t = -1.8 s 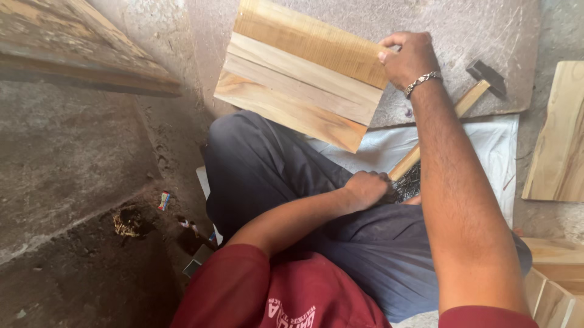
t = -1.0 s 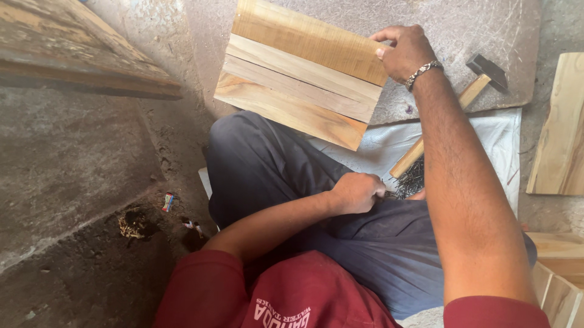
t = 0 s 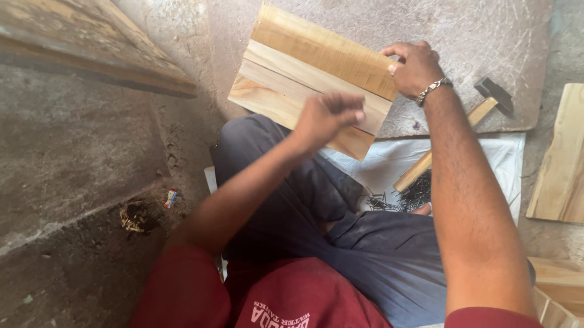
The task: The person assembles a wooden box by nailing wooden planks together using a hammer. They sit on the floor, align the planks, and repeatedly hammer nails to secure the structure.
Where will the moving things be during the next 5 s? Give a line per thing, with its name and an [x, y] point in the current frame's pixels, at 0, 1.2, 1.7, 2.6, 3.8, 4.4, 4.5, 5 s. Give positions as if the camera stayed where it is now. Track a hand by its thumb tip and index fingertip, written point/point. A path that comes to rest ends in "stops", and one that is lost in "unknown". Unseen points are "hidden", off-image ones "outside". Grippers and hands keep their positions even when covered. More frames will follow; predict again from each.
wooden-handled hammer: [469, 121] [469, 121] [469, 121] [425, 96] [406, 91] [451, 72] [469, 88] [407, 148]
small dark nail: [362, 110] [381, 52] [383, 55] [381, 61] hidden hidden hidden hidden
left hand: [360, 114]/[360, 102] [372, 49]/[383, 42] [377, 53]/[383, 46] [377, 66]/[382, 20] [365, 57]/[368, 11] [365, 54]/[365, 23] [363, 52]/[364, 22] [369, 51]/[374, 25]
right hand: [388, 71]/[382, 59] [391, 68]/[390, 59] [388, 68]/[385, 55] [409, 164]/[445, 131] [399, 147]/[419, 112] [415, 148]/[443, 123] [409, 141]/[437, 113] [379, 187]/[412, 164]

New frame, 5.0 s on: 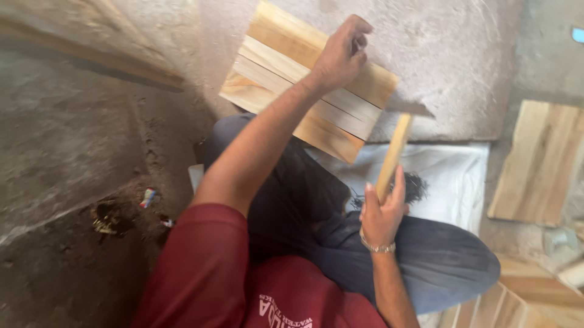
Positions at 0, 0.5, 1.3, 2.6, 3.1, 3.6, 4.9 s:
wooden-handled hammer: [396, 146] [402, 161] [429, 172] [444, 83] [444, 83] [440, 87] [322, 23]
left hand: [362, 50]/[369, 25] [311, 30]/[301, 22] [357, 191]/[362, 185] [327, 164]/[344, 153] outside outside [292, 12]/outside
right hand: [369, 183]/[398, 161] [375, 189]/[401, 170] [412, 187]/[419, 171] [300, 6]/[303, 3] [298, 8]/[298, 4] [405, 98]/[437, 81] [324, 94]/[339, 62]

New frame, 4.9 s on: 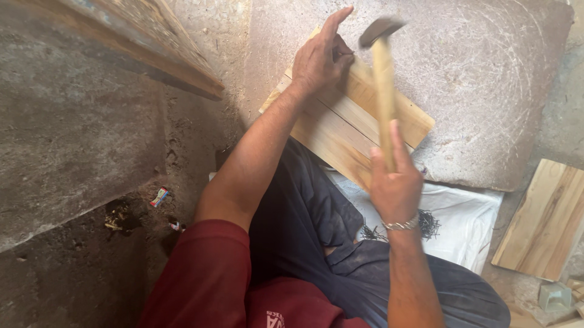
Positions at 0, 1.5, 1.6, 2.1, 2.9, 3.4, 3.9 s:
wooden-handled hammer: [385, 87] [396, 92] [377, 99] [435, 191] [470, 166] [488, 158] [491, 155]
wooden plank box: [347, 109] [347, 109] [347, 109] [352, 119] [371, 89] stops
left hand: [348, 59]/[348, 7] [331, 45]/[330, 13] [334, 45]/[333, 13] [312, 45]/[298, 22] [372, 220]/[382, 215] [380, 233]/[378, 226] [395, 240]/[392, 230]
right hand: [374, 152]/[394, 126] [368, 151]/[389, 129] [367, 156]/[387, 131] [399, 226]/[421, 216] [454, 199]/[462, 185] [466, 190]/[487, 187] [481, 191]/[493, 186]

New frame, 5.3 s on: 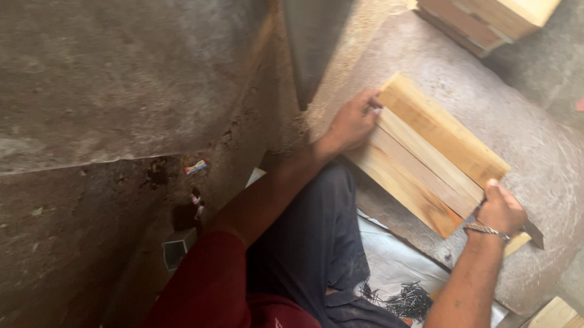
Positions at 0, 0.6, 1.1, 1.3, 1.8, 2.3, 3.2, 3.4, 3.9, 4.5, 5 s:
wooden-handled hammer: [514, 244] [514, 244] [514, 244] [497, 263] [513, 262] [517, 236] outside [518, 235] [551, 254] [502, 288] [510, 286]
wooden plank box: [424, 156] [414, 163] [425, 167] stops
small dark nail: [380, 108] [480, 180] [496, 187] [498, 189] [494, 187] [481, 186] hidden hidden hidden hidden hidden
left hand: [377, 108]/[380, 92] [475, 180]/[482, 175] [495, 186]/[497, 184] [497, 187]/[498, 186] [490, 184]/[494, 184] [474, 185]/[506, 161] [466, 177]/[497, 148] [471, 174]/[493, 149] [465, 169]/[482, 146] [408, 306]/[406, 297] [396, 301]/[396, 296]
right hand: [492, 179]/[490, 178] [480, 187]/[475, 187] [488, 279]/[501, 286] [462, 272]/[481, 285] [502, 275]/[495, 262] [478, 267]/[514, 257] [524, 297]/[574, 308] [487, 273]/[522, 262] [484, 283]/[519, 285] [477, 296]/[493, 292] [488, 298]/[503, 293]

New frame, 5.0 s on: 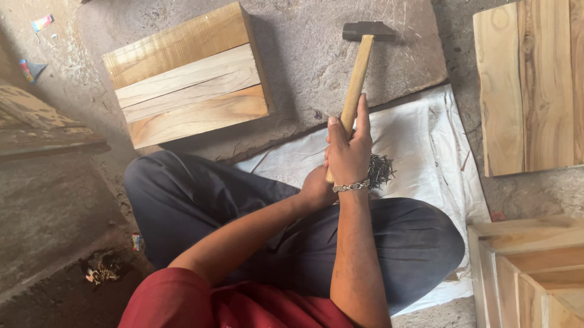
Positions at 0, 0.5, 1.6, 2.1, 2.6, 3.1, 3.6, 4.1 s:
wooden-handled hammer: [356, 84] [351, 88] [351, 89] [257, 84] [263, 84] [292, 87] [288, 98] [325, 98]
small dark nail: hidden [261, 107] [258, 51] [262, 56] [259, 59] hidden hidden hidden
left hand: [346, 182]/[346, 177] [257, 107]/[256, 103] [253, 49]/[259, 46] [264, 63]/[249, 27] [262, 63]/[224, 19] [251, 63]/[227, 25] [246, 56]/[225, 32] [245, 64]/[230, 38]
right hand: [332, 120]/[363, 95] [327, 120]/[359, 97] [326, 123]/[360, 99] [262, 142]/[266, 110] [273, 144]/[283, 109] [270, 147]/[275, 131] [266, 142]/[268, 122] [296, 156]/[335, 127]

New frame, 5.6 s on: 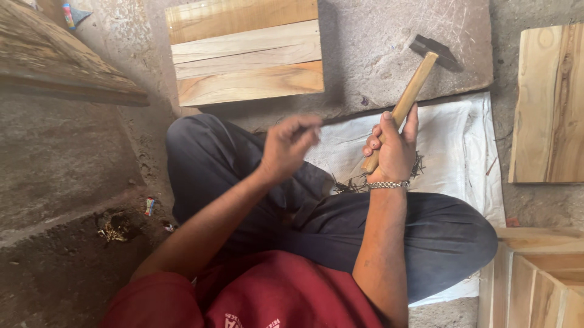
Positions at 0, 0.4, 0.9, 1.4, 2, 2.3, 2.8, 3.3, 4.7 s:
wooden-handled hammer: [410, 94] [407, 93] [408, 90] [402, 88] [362, 89] [355, 76] [349, 74] [347, 88] [391, 91]
small dark nail: [318, 128] [309, 61] [319, 43] [318, 41] [333, 52] [328, 54] [327, 56] [326, 57] hidden
left hand: [315, 133]/[318, 124] [308, 59]/[310, 59] [313, 44]/[319, 38] [317, 44]/[321, 37] [335, 57]/[337, 35] [326, 59]/[314, 9] [323, 60]/[310, 8] [329, 61]/[309, 9] [314, 54]/[308, 20]
right hand: [387, 115]/[412, 100] [384, 115]/[407, 101] [383, 114]/[408, 99] [378, 114]/[405, 99] [347, 147]/[373, 118] [342, 142]/[363, 112] [339, 137]/[358, 105] [345, 147]/[357, 115] [362, 139]/[397, 116]

